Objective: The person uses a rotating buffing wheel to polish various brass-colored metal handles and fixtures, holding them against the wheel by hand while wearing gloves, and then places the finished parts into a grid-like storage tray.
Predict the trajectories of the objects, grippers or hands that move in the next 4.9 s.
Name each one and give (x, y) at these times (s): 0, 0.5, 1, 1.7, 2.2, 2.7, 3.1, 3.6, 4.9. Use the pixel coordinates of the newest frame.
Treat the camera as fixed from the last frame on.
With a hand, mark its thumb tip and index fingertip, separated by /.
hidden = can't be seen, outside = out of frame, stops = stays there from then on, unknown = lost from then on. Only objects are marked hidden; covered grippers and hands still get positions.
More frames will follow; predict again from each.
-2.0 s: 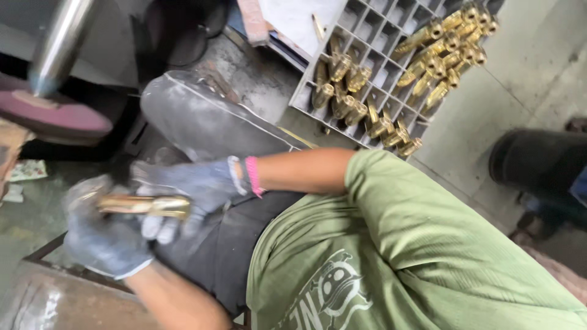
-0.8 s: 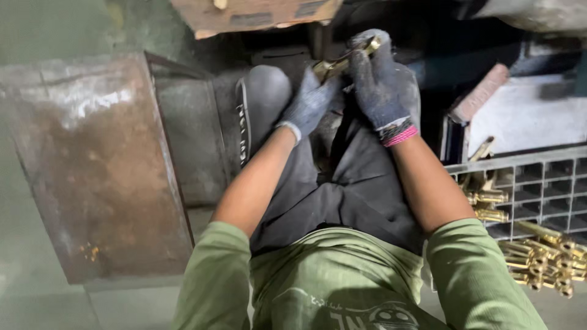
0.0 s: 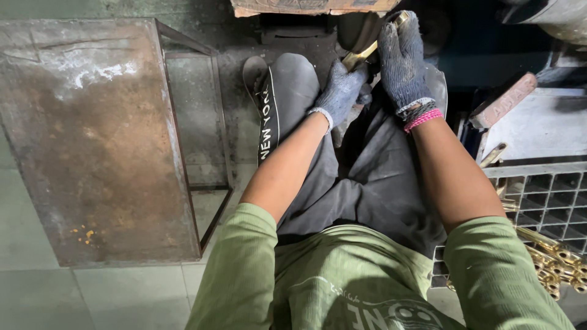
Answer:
brass faucet-shaped fixture: (371, 48) (374, 46) (379, 51) (429, 184) (415, 106) (374, 41) (376, 35) (378, 40) (380, 44)
left hand: (366, 65)/(365, 70) (371, 67)/(370, 65) (373, 71)/(368, 79) (417, 156)/(442, 115) (389, 107)/(401, 75) (365, 61)/(364, 56) (365, 57)/(364, 51) (367, 58)/(366, 60) (368, 63)/(367, 45)
right hand: (388, 36)/(401, 18) (390, 27)/(393, 13) (395, 20)/(397, 21) (403, 216)/(449, 199) (431, 133)/(457, 105) (391, 41)/(395, 19) (394, 30)/(404, 16) (397, 32)/(395, 16) (396, 37)/(401, 34)

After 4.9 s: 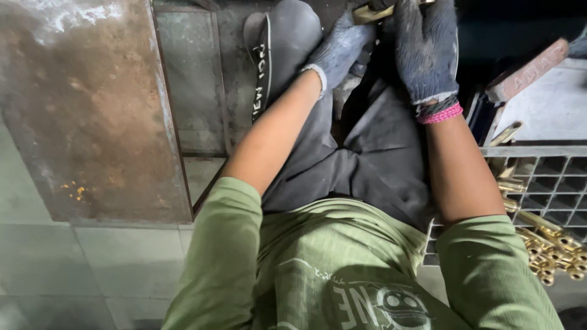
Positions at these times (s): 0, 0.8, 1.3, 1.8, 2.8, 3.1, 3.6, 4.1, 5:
brass faucet-shaped fixture: (387, 10) (377, 2) (400, 76) (423, 152) (377, 9) (375, 1) (379, 2) outside (421, 124)
left hand: (373, 34)/(374, 13) (368, 24)/(369, 24) (371, 75)/(391, 32) (411, 124)/(434, 76) (358, 22)/(362, 9) (357, 19)/(360, 7) (360, 21)/(360, 8) (357, 4)/(360, 23) (405, 101)/(424, 63)
right hand: outside outside (409, 90)/(428, 75) (390, 192)/(451, 177) outside outside outside outside (432, 160)/(459, 149)

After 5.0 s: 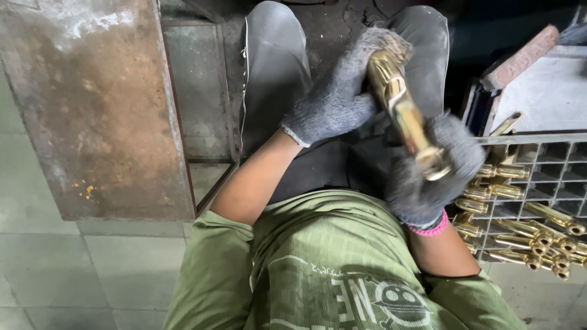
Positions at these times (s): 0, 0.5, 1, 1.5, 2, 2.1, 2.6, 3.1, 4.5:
brass faucet-shaped fixture: (405, 112) (365, 10) (364, 17) (373, 95) (344, 90) (340, 84) (333, 76) (332, 73) (376, 15)
pinkish-brown polishing compound bar: (520, 57) (520, 57) (520, 57) (520, 57) (521, 55) (522, 38) (370, 24) (553, 40) (517, 56)
left hand: (389, 90)/(403, 51) (354, 22)/outside (353, 27)/(342, 3) (359, 61)/(362, 59) (309, 54)/(313, 58) (304, 52)/(313, 64) (300, 44)/(315, 49) (309, 47)/(314, 50) (345, 10)/(343, 15)
right hand: (420, 148)/(445, 135) (379, 41)/outside (413, 0)/(394, 9) (411, 81)/(367, 78) (519, 38)/(556, 38) (530, 27)/(523, 43) (361, 25)/(355, 9) (546, 25)/(551, 34) (377, 20)/outside

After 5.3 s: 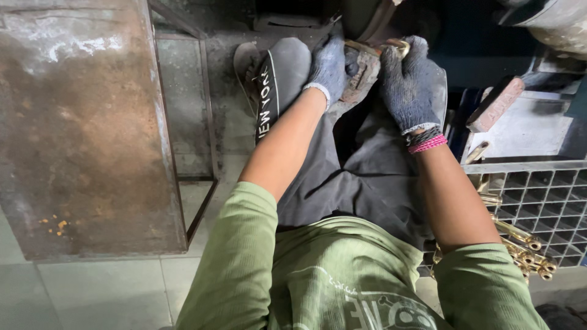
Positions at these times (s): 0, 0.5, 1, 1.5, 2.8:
right hand: (387, 47)/(400, 45) (394, 46)/(406, 45) (381, 61)/(398, 40) (388, 49)/(405, 37) (386, 46)/(401, 33)

